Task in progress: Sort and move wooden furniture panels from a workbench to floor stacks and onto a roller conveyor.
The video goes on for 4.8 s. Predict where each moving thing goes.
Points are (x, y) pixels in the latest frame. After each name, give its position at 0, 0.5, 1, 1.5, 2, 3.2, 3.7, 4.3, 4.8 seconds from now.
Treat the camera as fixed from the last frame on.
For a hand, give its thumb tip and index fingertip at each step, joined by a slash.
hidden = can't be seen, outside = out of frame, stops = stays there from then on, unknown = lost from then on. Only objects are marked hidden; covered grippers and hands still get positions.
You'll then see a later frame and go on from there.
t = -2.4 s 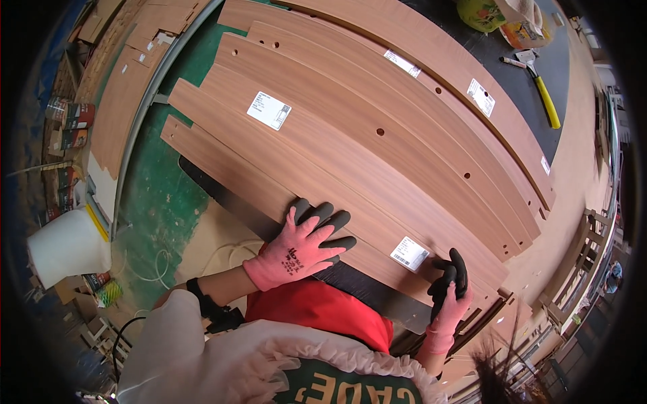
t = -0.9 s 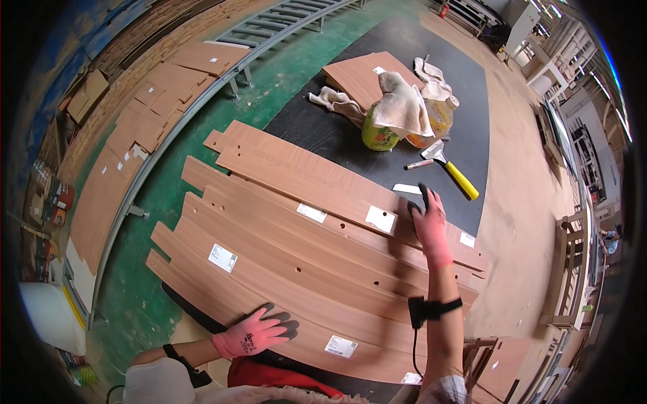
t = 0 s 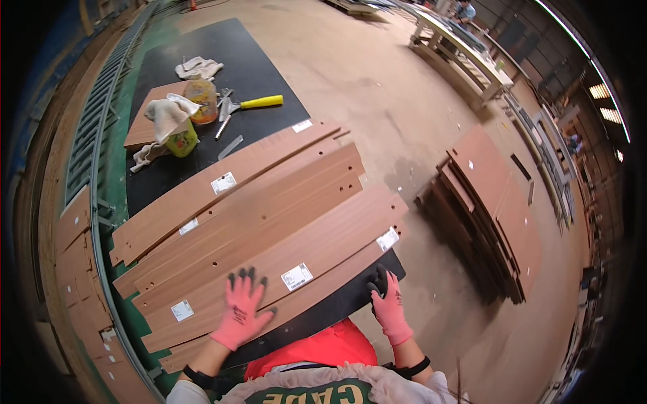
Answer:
yellow-handled scraper: (248, 104) (248, 104) (251, 109) (316, 116) (355, 249) (296, 279) (293, 281) (293, 283) (276, 289)
narrow wooden panel with middle label: (273, 286) (273, 286) (273, 286) (266, 310) (252, 312) (254, 306) (254, 305) (252, 306) (249, 305)
left hand: (270, 312)/(262, 284) (269, 335)/(264, 314) (273, 336)/(255, 317) (268, 328)/(248, 309) (239, 317)/(219, 307) (242, 310)/(221, 303) (241, 308)/(221, 302) (216, 318)/(197, 315) (212, 320)/(193, 317)
right hand: (369, 292)/(382, 269) (334, 237)/(332, 208) (256, 116)/(255, 104) (327, 125)/(321, 115) (376, 238)/(363, 248) (319, 262)/(307, 270) (318, 264)/(305, 272) (316, 263)/(303, 273) (299, 270)/(288, 278)

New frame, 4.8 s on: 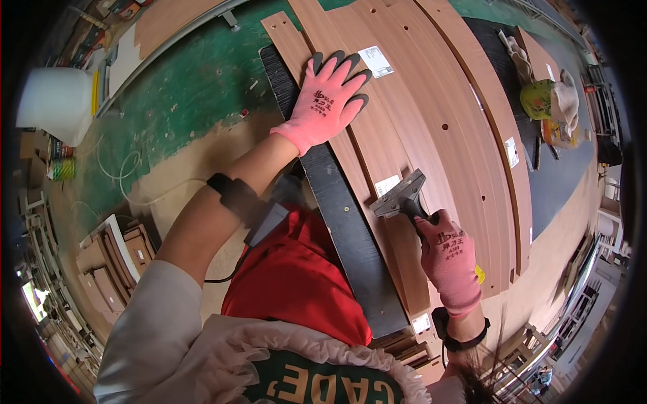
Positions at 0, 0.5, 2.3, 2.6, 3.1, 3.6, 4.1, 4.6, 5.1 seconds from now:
yellow-handled scraper: (412, 208) (408, 200) (407, 199) (404, 170) (409, 196) (408, 186) (395, 151) (402, 159) (397, 151)
right hand: (429, 238)/(418, 221) (424, 234)/(414, 213) (420, 233)/(411, 213) (421, 208)/(413, 183) (426, 228)/(415, 208) (427, 218)/(414, 201) (419, 187)/(407, 168) (424, 191)/(410, 174) (422, 181)/(407, 161)

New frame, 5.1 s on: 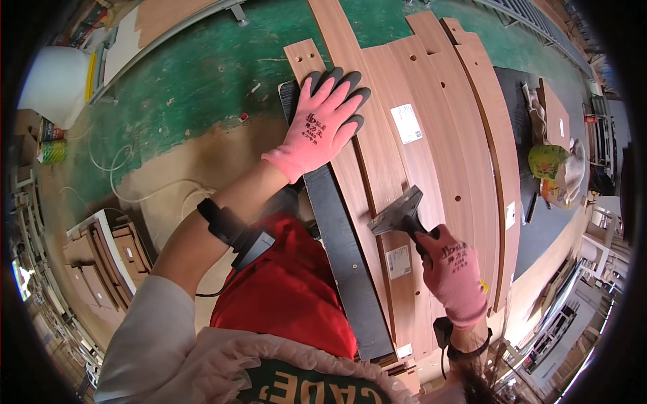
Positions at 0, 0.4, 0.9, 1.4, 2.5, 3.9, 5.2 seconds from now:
yellow-handled scraper: (411, 224) (407, 185) (469, 125) (523, 251) (528, 219) stops
narrow wooden panel with end label: (357, 206) (357, 206) (357, 206) (357, 206) (357, 206) (357, 206) (330, 256)
narrow wooden panel with middle label: (385, 197) (386, 198) (363, 194) stops
wider notched wooden panel: (432, 205) (432, 205) (432, 205) (432, 205) (412, 240) (391, 239) (386, 243)
left hand: (351, 125)/(358, 97) (349, 127)/(358, 99) (355, 274)/(372, 260) (262, 21)/outside (388, 181)/(419, 174) (352, 103)/(367, 91) (305, 161)/(329, 145)
right hand: (428, 251)/(418, 231) (424, 216)/(414, 197) (470, 160)/(471, 129) (511, 252)/(516, 249) (336, 312)/(353, 330) (324, 298)/(317, 286) (322, 237)/(307, 232)

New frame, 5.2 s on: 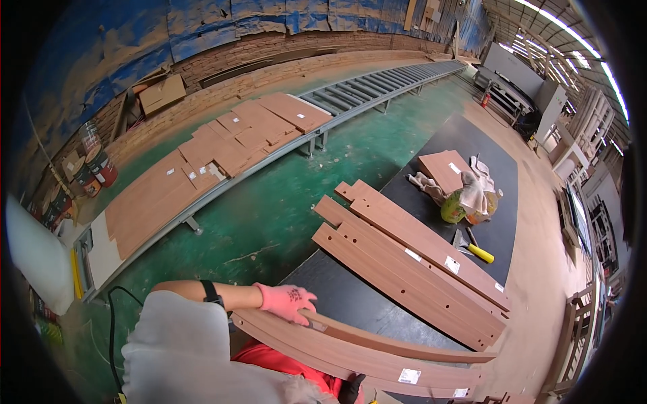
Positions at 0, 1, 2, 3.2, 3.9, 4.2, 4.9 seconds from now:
narrow wooden panel with end label: (359, 377) (378, 379) (389, 397) outside hidden hidden hidden
narrow wooden panel with middle label: (359, 362) (378, 366) (386, 390) outside hidden hidden hidden
wider notched wooden panel: (379, 342) (373, 353) (384, 374) outside outside hidden hidden
left hand: (304, 327)/(312, 311) (277, 344)/(299, 315) (276, 358)/(299, 342) outside outside unknown
right hand: (342, 365)/(330, 369) (339, 365)/(321, 354) (322, 386)/(323, 373) outside outside outside unknown

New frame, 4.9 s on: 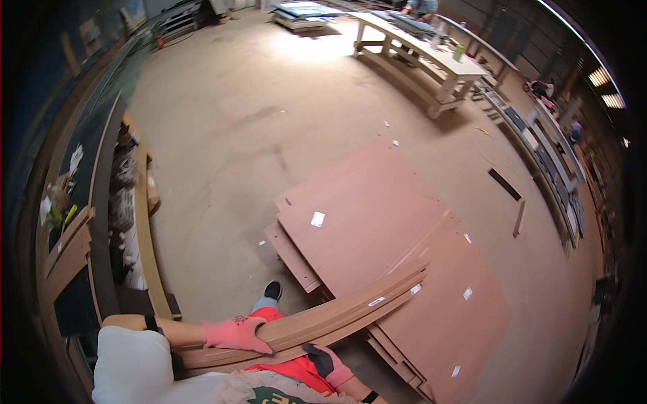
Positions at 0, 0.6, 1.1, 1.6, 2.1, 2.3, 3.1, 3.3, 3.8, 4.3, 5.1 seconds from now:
narrow wooden panel with end label: (339, 334) (359, 255) (358, 248) (366, 240) (383, 234) (375, 228) (372, 241) (370, 234) (371, 227) (366, 230) (366, 218)
narrow wooden panel with middle label: (329, 323) (352, 251) (351, 235) (358, 222) (362, 210) (363, 212) (351, 201) (351, 201) (351, 207) (350, 198) (350, 198)
wider notched wooden panel: (323, 313) (347, 210) (352, 184) (363, 173) (360, 172) (356, 171) (343, 170) (340, 169) (339, 172) (331, 164) (339, 159)
left hand: (273, 354)/(266, 327) (298, 252)/(294, 245) (300, 235)/(299, 230) (308, 223)/(305, 208) (309, 227)/(306, 205) (312, 236)/(307, 212) (304, 220)/(300, 201) (301, 210)/(295, 193) (276, 262)/(285, 246) (275, 214)/(272, 201) (301, 200)/(293, 189)
right hand: (307, 356)/(301, 350) (332, 273)/(322, 272) (328, 249)/(325, 259) (343, 244)/(343, 255) (360, 244)/(365, 250) (353, 238)/(360, 243) (359, 258)/(363, 256) (358, 246)/(367, 246) (304, 259)/(319, 251) (343, 255)/(363, 254) (344, 228)/(367, 232)

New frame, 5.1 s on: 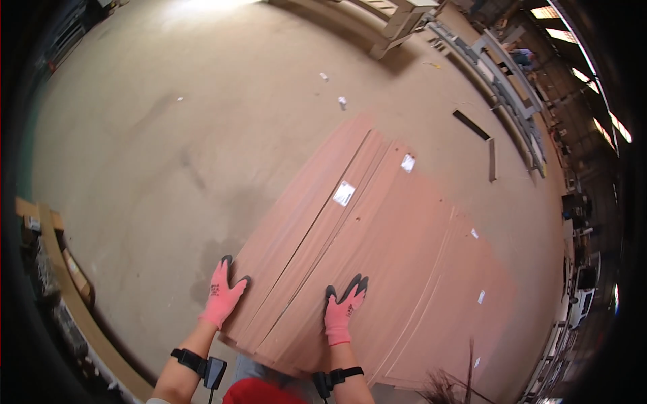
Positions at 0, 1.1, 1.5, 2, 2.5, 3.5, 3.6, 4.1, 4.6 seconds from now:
narrow wooden panel with end label: (349, 261) (344, 267) (340, 264) (337, 257) (339, 271) (337, 262) (337, 262) hidden hidden
narrow wooden panel with middle label: (318, 232) (304, 240) (305, 236) (305, 236) (305, 236) (305, 236) (305, 236) hidden hidden
wider notched wooden panel: (291, 220) (273, 238) (273, 240) (285, 217) (279, 238) (279, 238) (279, 238) hidden hidden
left hand: (245, 282)/(225, 259) (256, 249)/(254, 237) (248, 259)/(242, 243) (236, 307)/(223, 279) (206, 337)/(208, 332) (221, 381)/(225, 377) (221, 388)/(225, 384) outside outside
right hand: (325, 293)/(358, 283) (319, 278)/(345, 262) (312, 277)/(337, 258) (287, 296)/(304, 277) (310, 298)/(331, 280) (294, 353)/(307, 331) (295, 358)/(305, 336) (298, 365)/(300, 352) outside

